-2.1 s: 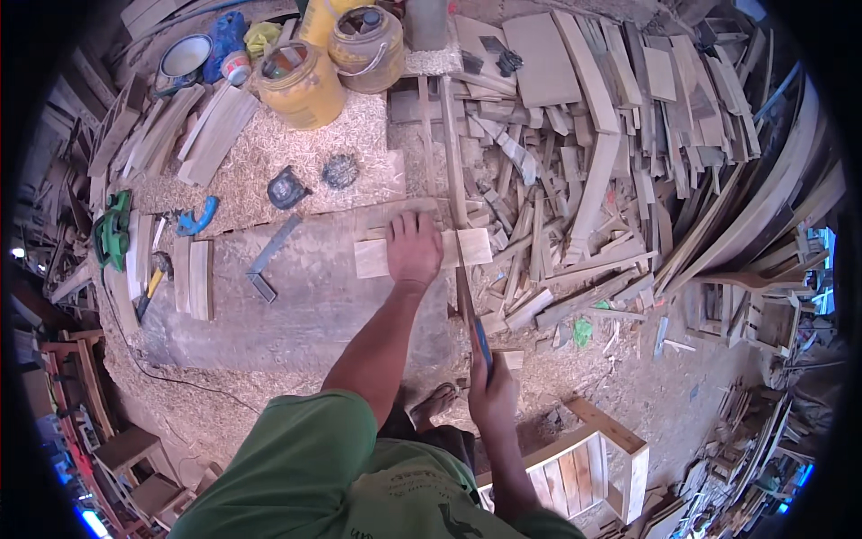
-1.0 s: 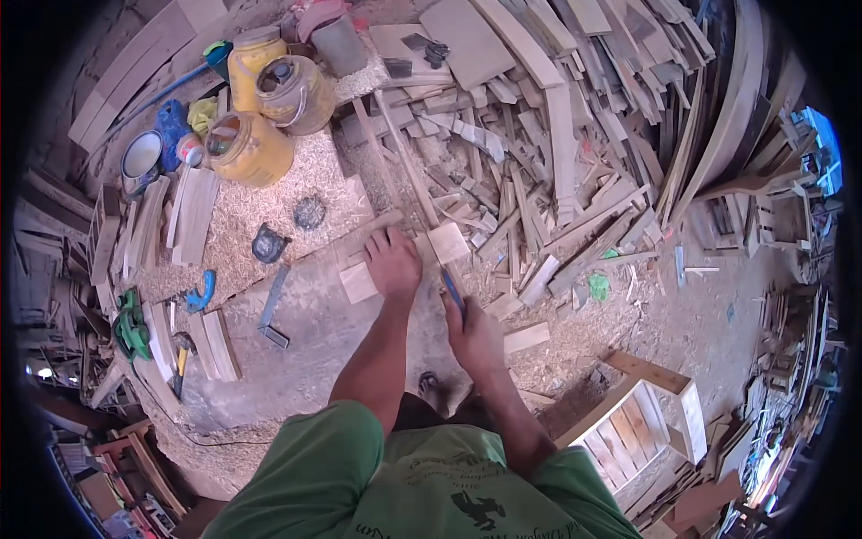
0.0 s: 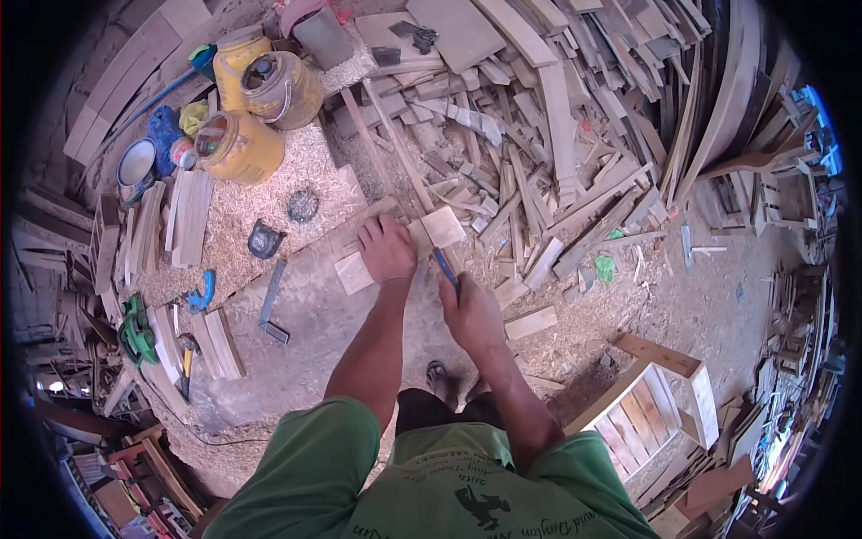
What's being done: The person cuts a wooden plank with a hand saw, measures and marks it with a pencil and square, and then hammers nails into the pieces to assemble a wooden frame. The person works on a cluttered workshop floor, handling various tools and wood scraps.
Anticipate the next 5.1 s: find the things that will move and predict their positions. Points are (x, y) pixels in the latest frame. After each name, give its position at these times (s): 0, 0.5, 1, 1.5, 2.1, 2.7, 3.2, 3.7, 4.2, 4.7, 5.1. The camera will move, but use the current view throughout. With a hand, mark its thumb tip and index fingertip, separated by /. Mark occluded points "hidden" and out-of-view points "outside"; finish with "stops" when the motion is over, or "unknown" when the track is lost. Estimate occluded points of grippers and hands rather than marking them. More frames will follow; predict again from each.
hand saw with orange and blue handle: (438, 256) (438, 255) (438, 257) (442, 263) (460, 310) (324, 269) (292, 262) (299, 252) stops
short pale wooden plank: (381, 256) (382, 255) (382, 256) (383, 258) (385, 256) (385, 257) (373, 268) (341, 358) hidden hidden hidden
left hand: (399, 228)/(389, 225) (399, 225)/(390, 224) (398, 227)/(388, 222) (398, 227)/(387, 223) (399, 229)/(388, 227) (411, 224)/(395, 220) (450, 247)/(428, 218) (385, 349)/(372, 318) (247, 287)/(223, 271) (519, 338)/(529, 309) (484, 384)/(479, 364)
right hand: (451, 299)/(463, 297) (450, 299)/(463, 300) (448, 297)/(460, 294) (455, 303)/(467, 310) (474, 345)/(484, 344) (400, 310)/(380, 277) (356, 262)/(336, 242) (500, 354)/(501, 340) (526, 419)/(531, 416) (527, 450)/(520, 451) (610, 407)/(601, 409)

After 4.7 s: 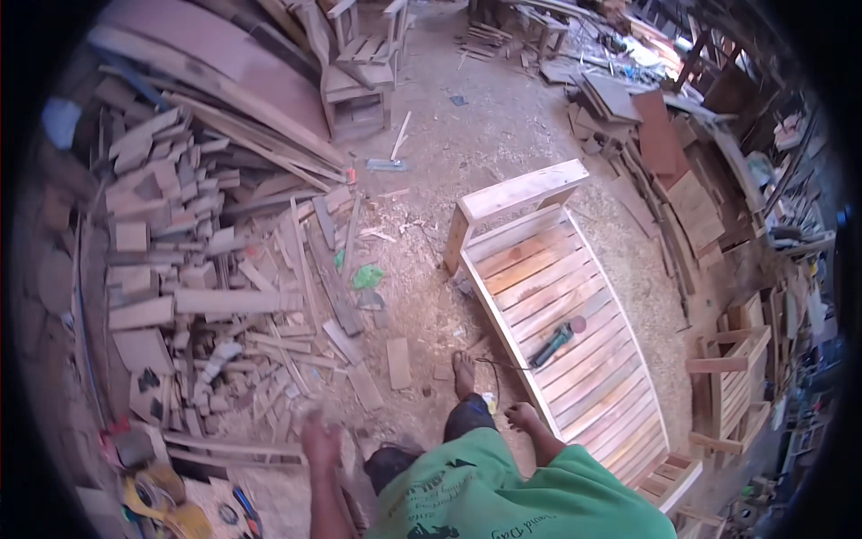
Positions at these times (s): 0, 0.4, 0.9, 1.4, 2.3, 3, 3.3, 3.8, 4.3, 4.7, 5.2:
long thin wooden strip: hidden hidden (507, 234) (479, 275) (414, 399) (448, 359) (399, 425) (310, 529) outside outside outside
long thin wooden strip: hidden hidden hidden hidden hidden (466, 382) (447, 438) (370, 517) (329, 534) outside outside
left hand: (337, 428)/(319, 412) (388, 455)/(375, 450) (417, 387)/(402, 382) (464, 325)/(454, 313) (418, 456)/(407, 456) (419, 449)/(409, 436) (410, 505)/(396, 494) outside outside outside outside
right hand: (502, 411)/(504, 416) (492, 309)/(494, 317) (512, 224)/(499, 221) (470, 302)/(456, 310) (487, 252)/(483, 248) (440, 426)/(429, 425) (422, 484)/(420, 479) (379, 516)/(363, 516) (333, 532)/(326, 536) outside outside

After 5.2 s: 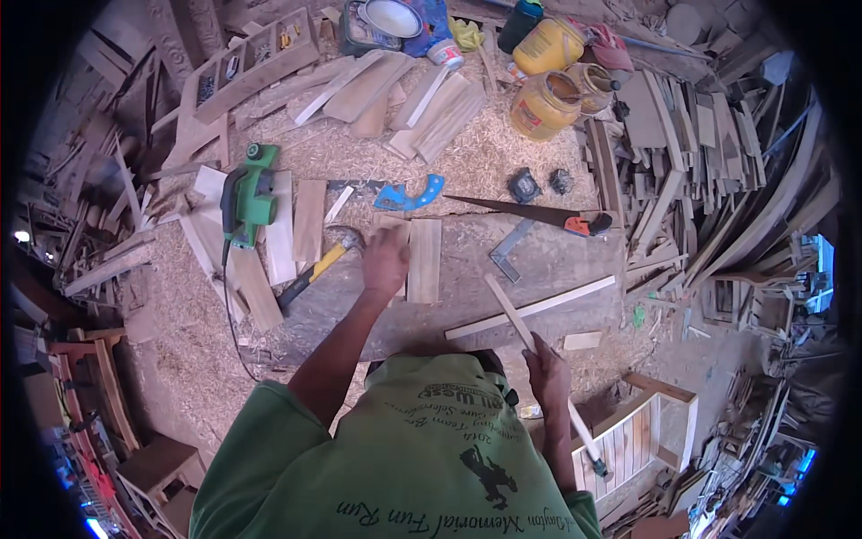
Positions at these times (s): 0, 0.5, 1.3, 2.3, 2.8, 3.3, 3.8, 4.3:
short thick wooden plank: (424, 260) (421, 254) (480, 256) (479, 250) (477, 251) (472, 249) (448, 275) (456, 287)
long thin wooden strip: (541, 361) (558, 357) (560, 257) (558, 244) (558, 241) (556, 237) (564, 268) (568, 339)
left hand: (411, 252)/(401, 232) (432, 258)/(417, 229) (480, 259)/(478, 244) (490, 245)/(483, 236) (486, 245)/(479, 237) (483, 240)/(474, 228) (457, 236)/(441, 228) (459, 333)/(458, 317)
right hand: (524, 352)/(531, 333) (543, 349)/(548, 332) (542, 262)/(540, 242) (530, 250)/(522, 232) (531, 251)/(523, 231) (528, 244)/(521, 225) (539, 267)/(539, 256) (549, 326)/(546, 328)

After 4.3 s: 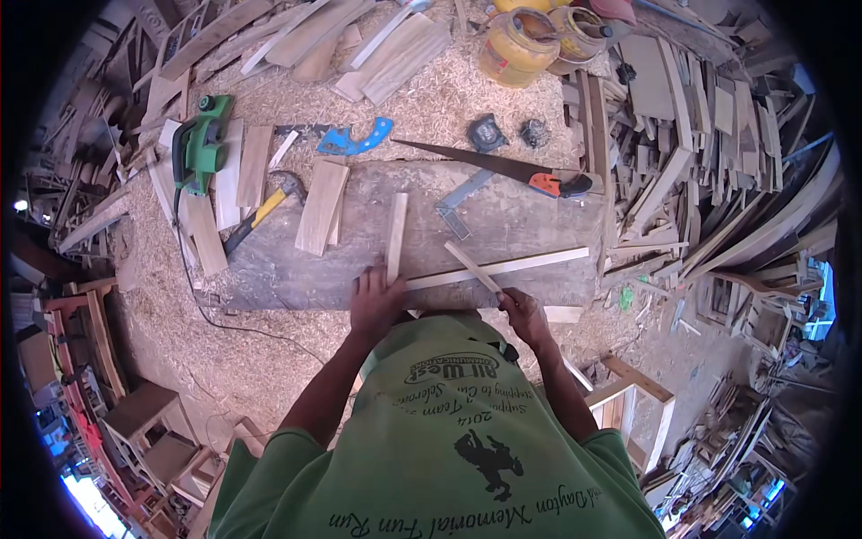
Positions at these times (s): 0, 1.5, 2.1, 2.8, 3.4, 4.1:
long thin wooden strip: (523, 313) (510, 307) (505, 289) (482, 266) (529, 250) (571, 319)
left hand: (398, 290)/(397, 272) (413, 289)/(410, 264) (387, 291)/(382, 276) (391, 283)/(383, 269) (394, 284)/(387, 264) (456, 211)/(427, 195)
right hand: (501, 295)/(501, 295) (487, 288)/(485, 283) (471, 287)/(467, 272) (462, 271)/(448, 262) (529, 256)/(520, 233) (613, 320)/(614, 317)

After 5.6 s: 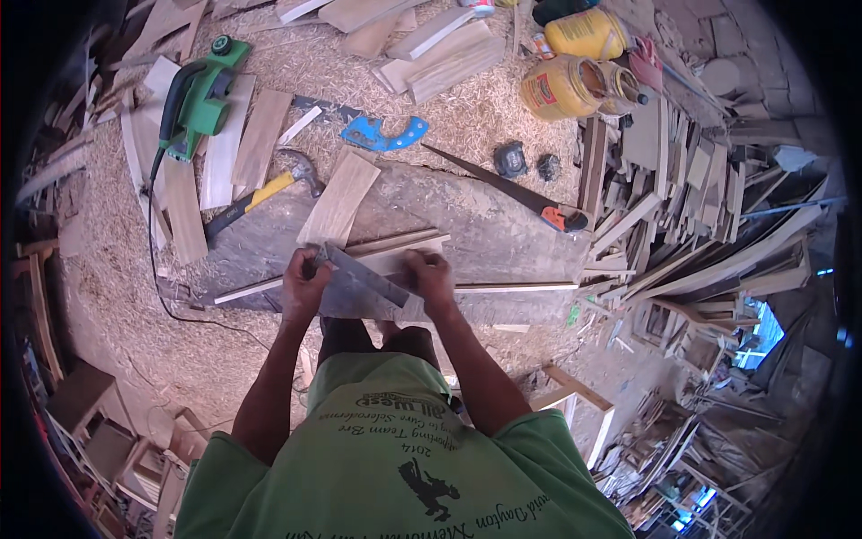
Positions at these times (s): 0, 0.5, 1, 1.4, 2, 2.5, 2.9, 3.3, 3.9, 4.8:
short thick wooden plank: (397, 256) (397, 256) (397, 256) (397, 256) (397, 256) (397, 256) (397, 256) (397, 256) (397, 256) (451, 246)
long thin wooden strip: (334, 267) (334, 267) (334, 267) (334, 267) (334, 267) (334, 267) (334, 267) (334, 267) (488, 284) (562, 317)
metal try square: (357, 271) (419, 251) (422, 259) (421, 258) (421, 258) (422, 258) (420, 238) (410, 177) stops
yellow pencil: hidden hidden hidden (481, 284) (449, 258) (442, 247) (482, 274) (711, 457) hidden hidden
left hand: (329, 264)/(322, 259) (399, 240)/(398, 218) (406, 240)/(409, 218) (404, 240)/(409, 219) (406, 239)/(410, 218) (406, 242)/(411, 220) (399, 228)/(393, 209) (407, 243)/(401, 224) (524, 287)/(516, 272) (456, 263)/(434, 219)
right hand: (413, 252)/(412, 257) (701, 399)/(704, 366) (691, 438)/(705, 421) (485, 300)/(485, 282) (456, 272)/(453, 258) (452, 265)/(446, 249) (496, 291)/(493, 277) (706, 434)/(708, 423) (652, 442)/(650, 385) (553, 318)/(565, 289)

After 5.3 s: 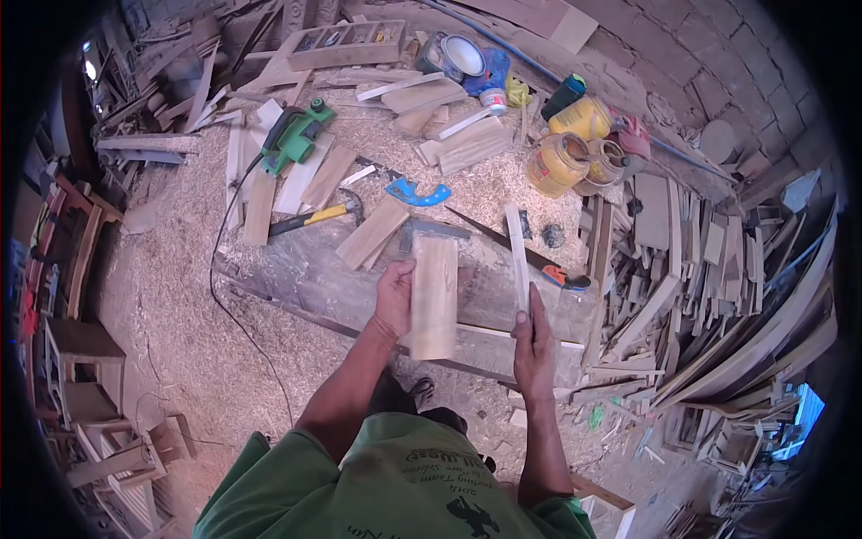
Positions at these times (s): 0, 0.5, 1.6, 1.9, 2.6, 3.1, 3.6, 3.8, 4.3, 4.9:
short thick wooden plank: (434, 296) (454, 269) (441, 278) (439, 281) (428, 295) (436, 291) stops
long thin wooden strip: (525, 310) (530, 331) (516, 285) (516, 289) (514, 297) (512, 305) (503, 322) (504, 326) (498, 323) (493, 334)
wooden compartment box of nails: (347, 44) (347, 44) (347, 44) (347, 44) (347, 44) (347, 44) (347, 44) (353, 46) (363, 29) (473, 198)
left hand: (412, 263)/(445, 260) (454, 269)/(454, 256) (442, 270)/(447, 260) (442, 272)/(444, 263) (436, 292)/(441, 279) (344, 141)/(350, 142) (330, 56)/(336, 67) (329, 51)/(333, 62) (313, 43)/(326, 48) (428, 208)/(436, 214)
right hand: (521, 315)/(533, 288) (512, 310)/(520, 290) (475, 280)/(472, 261) (471, 282)/(470, 262) (463, 296)/(464, 278) (470, 308)/(469, 292) (467, 329)/(465, 304) (465, 325)/(465, 301) (459, 321)/(460, 293) (447, 326)/(445, 304)

